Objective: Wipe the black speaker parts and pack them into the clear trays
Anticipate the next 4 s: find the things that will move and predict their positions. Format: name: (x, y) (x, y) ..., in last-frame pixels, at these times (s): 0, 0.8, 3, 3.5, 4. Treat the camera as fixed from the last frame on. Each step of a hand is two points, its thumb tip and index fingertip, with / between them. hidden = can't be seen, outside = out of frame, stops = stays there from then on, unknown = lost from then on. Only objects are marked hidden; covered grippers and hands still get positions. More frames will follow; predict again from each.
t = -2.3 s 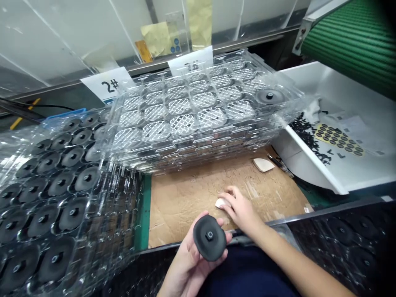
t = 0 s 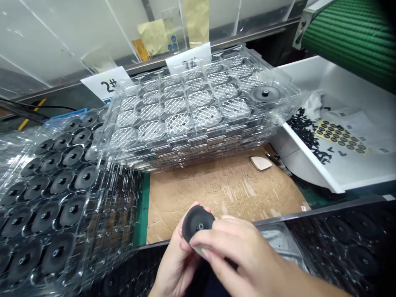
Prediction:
black round speaker part: (199, 227) (190, 245) (193, 227) (195, 241) (197, 256)
white wedge-shaped wiping sponge: (199, 250) (205, 200) (218, 209) (189, 223) hidden
left hand: (197, 231)/(199, 206) (178, 253)/(194, 217) (177, 244)/(188, 204) unknown
right hand: (202, 243)/(186, 243) (213, 204)/(199, 201) (224, 208)/(216, 206) (197, 232)/(183, 225) (199, 238)/(182, 250)

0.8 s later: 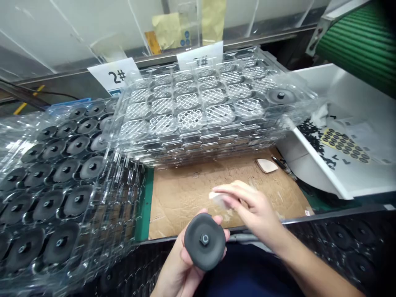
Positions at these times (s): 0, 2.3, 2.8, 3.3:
black round speaker part: (205, 242) (207, 224) (209, 237) (211, 253)
white wedge-shaped wiping sponge: (217, 198) (224, 208) (204, 219) hidden
left hand: (194, 249)/(206, 214) (193, 240)/(200, 201) unknown
right hand: (225, 202)/(211, 199) (231, 208)/(223, 204) (214, 229)/(198, 221) (218, 234)/(199, 246)

